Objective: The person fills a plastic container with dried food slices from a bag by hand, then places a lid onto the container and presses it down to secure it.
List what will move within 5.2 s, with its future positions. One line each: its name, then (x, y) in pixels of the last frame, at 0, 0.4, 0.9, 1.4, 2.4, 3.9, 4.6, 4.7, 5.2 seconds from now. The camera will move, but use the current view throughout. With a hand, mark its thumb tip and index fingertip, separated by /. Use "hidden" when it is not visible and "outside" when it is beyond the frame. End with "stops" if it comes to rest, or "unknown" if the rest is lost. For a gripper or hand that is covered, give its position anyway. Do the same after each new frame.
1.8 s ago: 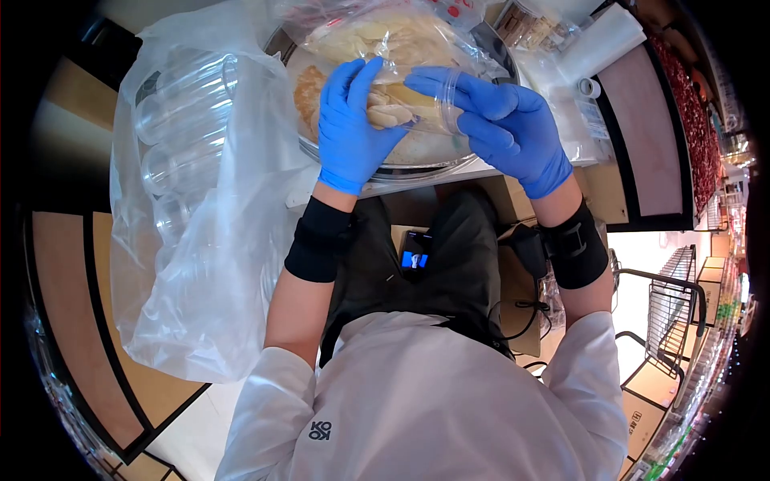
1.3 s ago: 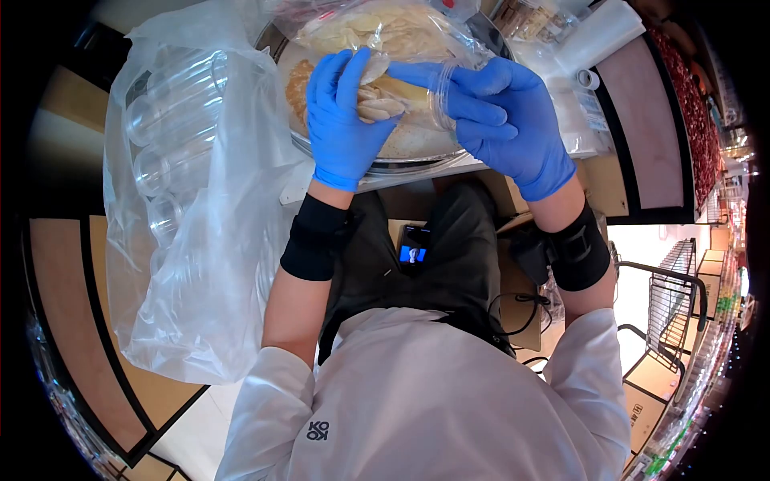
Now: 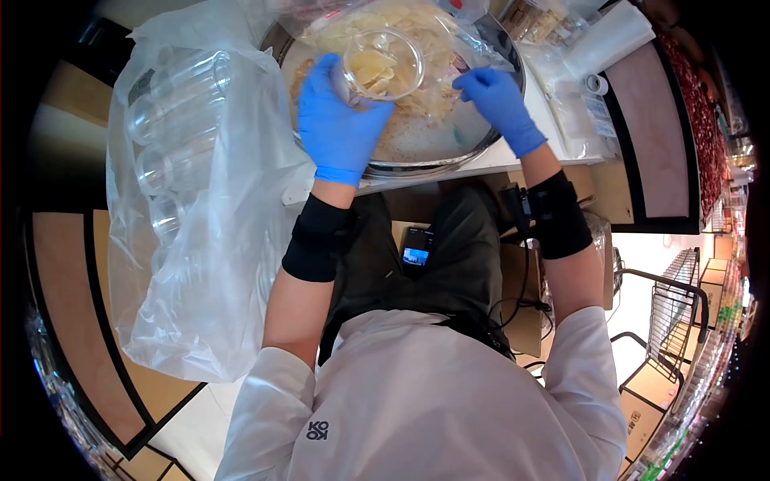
clear plastic jar: (375, 72) (389, 74) (392, 78) (394, 78) (374, 87) (383, 72) stops
left hand: (393, 95)/(342, 55) (392, 98)/(348, 57) (394, 102)/(353, 57) (394, 102)/(354, 56) (390, 106)/(359, 60) (394, 100)/(346, 64) stops
right hand: (459, 77)/(453, 76) (413, 93)/(423, 83) (409, 98)/(416, 92) (415, 98)/(413, 87) (396, 86)/(394, 76) (432, 84)/(438, 75) (431, 107)/(447, 96) (432, 106)/(448, 95) (425, 107)/(432, 92)

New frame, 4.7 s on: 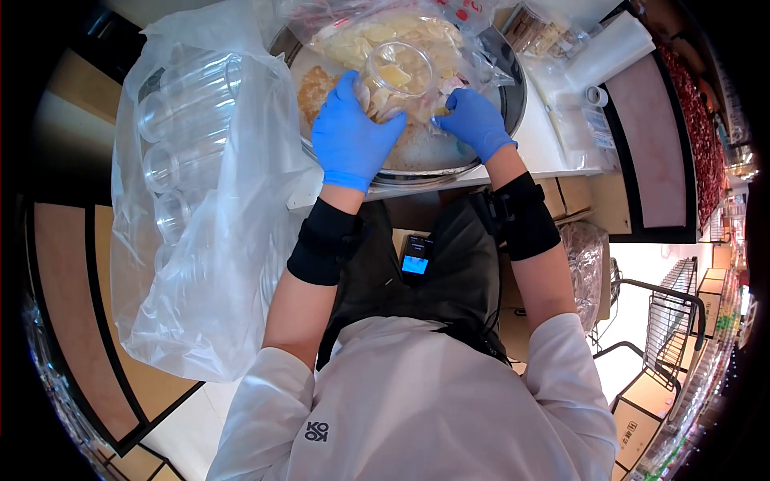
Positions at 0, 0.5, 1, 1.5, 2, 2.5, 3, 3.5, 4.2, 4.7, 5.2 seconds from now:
clear plastic jar: (391, 82) (394, 81) (393, 81) (389, 97) (363, 70) (384, 80) (389, 81) (390, 81) (393, 83) (409, 88) (416, 99)
long pale dried slice: hidden hidden hidden hidden hidden hidden hidden hidden (458, 85) (473, 43) (430, 108)
left hand: (401, 110)/(355, 73) (401, 111)/(354, 73) (403, 110)/(355, 73) (403, 122)/(365, 75) (401, 99)/(351, 74) (403, 108)/(352, 71) (401, 109)/(355, 74) (401, 112)/(355, 75) (400, 112)/(353, 76) (418, 124)/(372, 85) (408, 125)/(381, 72)
right hand: (435, 116)/(451, 105) (429, 117)/(436, 102) (466, 93)/(477, 80) (401, 97)/(402, 82) (465, 55)/(463, 49) (421, 85)/(427, 79) (427, 53)/(435, 31) (421, 64)/(419, 63) (476, 76)/(473, 69) (505, 37)/(508, 22) (471, 103)/(458, 92)

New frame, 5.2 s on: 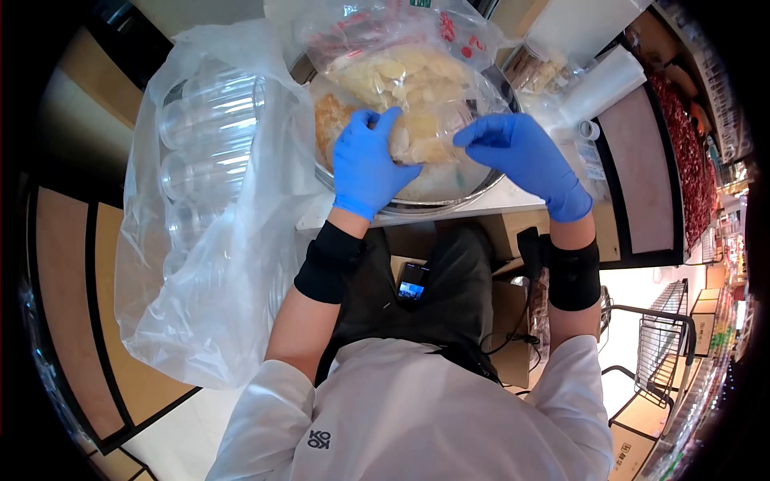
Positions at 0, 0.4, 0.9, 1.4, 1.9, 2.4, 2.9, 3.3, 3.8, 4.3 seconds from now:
clear plastic jar: (423, 135) (428, 143) (419, 138) (416, 140) (413, 138) (405, 116) stops
long pale dried slice: (437, 144) (439, 161) (425, 135) (414, 135) (411, 131) (386, 118) stops
left hand: (414, 158)/(394, 108) (414, 167)/(405, 113) (411, 164)/(402, 111) (411, 162)/(403, 110) (411, 160)/(398, 110) (412, 146)/(369, 107) stops
right hand: (473, 142)/(462, 131) (475, 164)/(482, 158) (459, 139)/(444, 132) (466, 122)/(422, 124) (478, 112)/(443, 114) (494, 103)/(466, 90) (449, 120)/(445, 104) (428, 96)/(423, 74) (437, 97)/(435, 68) (434, 89)/(434, 82)

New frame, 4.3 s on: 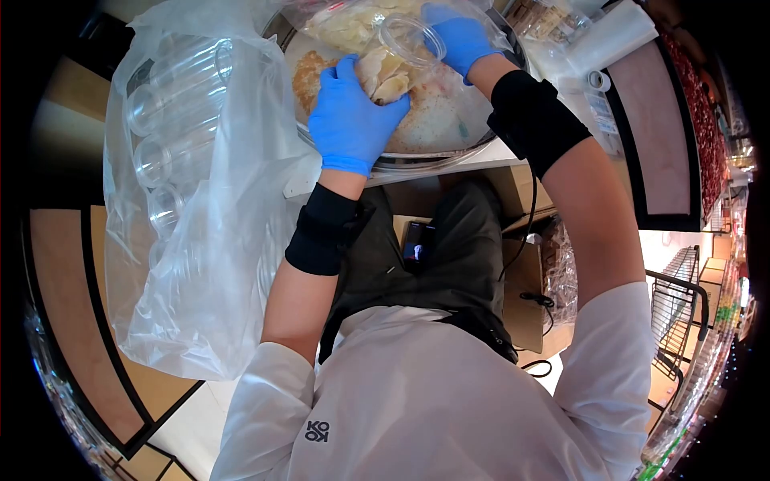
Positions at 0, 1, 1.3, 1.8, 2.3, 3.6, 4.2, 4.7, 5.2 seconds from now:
clear plastic jar: (396, 60) (398, 60) (398, 61) (397, 62) (400, 63) (405, 79) (403, 78) (389, 81) (392, 63)
broad yellow dried slice: hidden hidden hidden hidden (474, 35) (408, 70) (397, 73) (386, 79) (373, 76)
right hand: (426, 34)/(426, 27) (421, 15)/(413, 12) (420, 40)/(416, 26) (454, 43)/(447, 28) (493, 31)/(498, 26) (430, 63)/(424, 53) (418, 69)/(413, 56) (423, 78)/(406, 64) (468, 29)/(460, 22)

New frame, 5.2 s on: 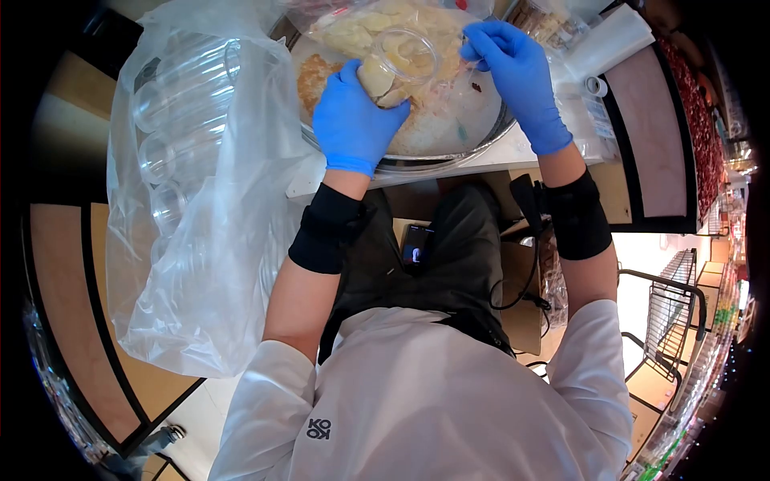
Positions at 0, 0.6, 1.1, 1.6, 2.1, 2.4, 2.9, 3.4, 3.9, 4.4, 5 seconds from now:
clear plastic jar: (395, 67) (398, 69) (400, 69) (396, 67) (394, 66) (394, 67) (408, 77) stops
broad yellow dried slice: (377, 79) (379, 78) (380, 78) (376, 76) (374, 74) (373, 75) (389, 80) (396, 82) (397, 88) stops
oval yellow dried slice: hidden hidden hidden hidden hidden hidden (496, 33) (456, 65) (428, 82) (426, 80) (422, 76)
left hand: (407, 97)/(360, 60) (409, 99)/(362, 61) (408, 100)/(359, 60) (406, 97)/(358, 59) (404, 97)/(356, 64) (405, 96)/(358, 65) (407, 103)/(364, 61) (406, 107)/(375, 60) (408, 111)/(383, 61) (410, 108)/(378, 59) (410, 109)/(377, 58)
right hand: (469, 35)/(462, 29) (412, 88)/(404, 64) (405, 89)/(402, 77) (418, 75)/(418, 73) (403, 91)/(407, 79) (424, 71)/(425, 67) (516, 29)/(509, 15) (471, 57)/(466, 49) (436, 86)/(427, 78) (437, 86)/(423, 70) (449, 84)/(440, 73)

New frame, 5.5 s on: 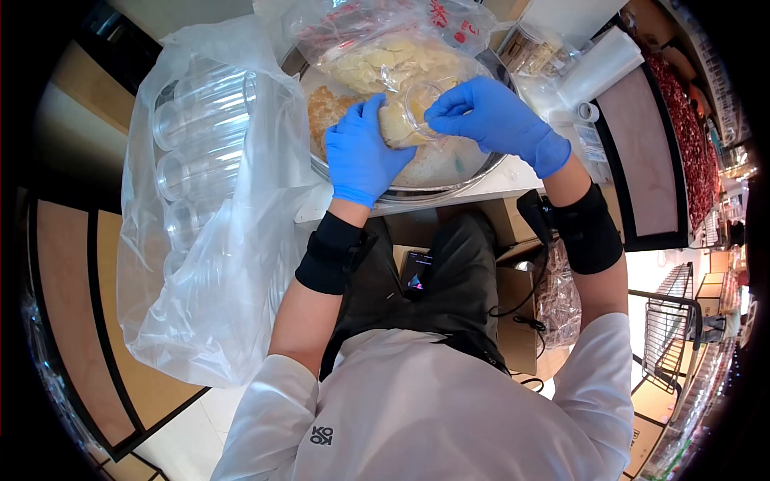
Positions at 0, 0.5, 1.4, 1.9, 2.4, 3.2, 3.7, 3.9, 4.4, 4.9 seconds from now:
broad yellow dried slice: (392, 123) (389, 124) (385, 118) (375, 114) (385, 124) (394, 126) (394, 130) (392, 127) (387, 126) (386, 122)
oval yellow dried slice: (419, 114) (416, 122) (415, 111) (419, 99) (421, 127) (423, 107) (416, 122) (409, 125) (397, 135) (398, 119)
right hand: (432, 125)/(431, 118) (434, 156)/(411, 141) (432, 127)/(419, 121) (448, 113)/(441, 98) (431, 122)/(425, 108) (436, 117)/(428, 107) (431, 133)/(425, 129) (426, 139)/(412, 131) (434, 147)/(399, 142) (444, 128)/(412, 118)

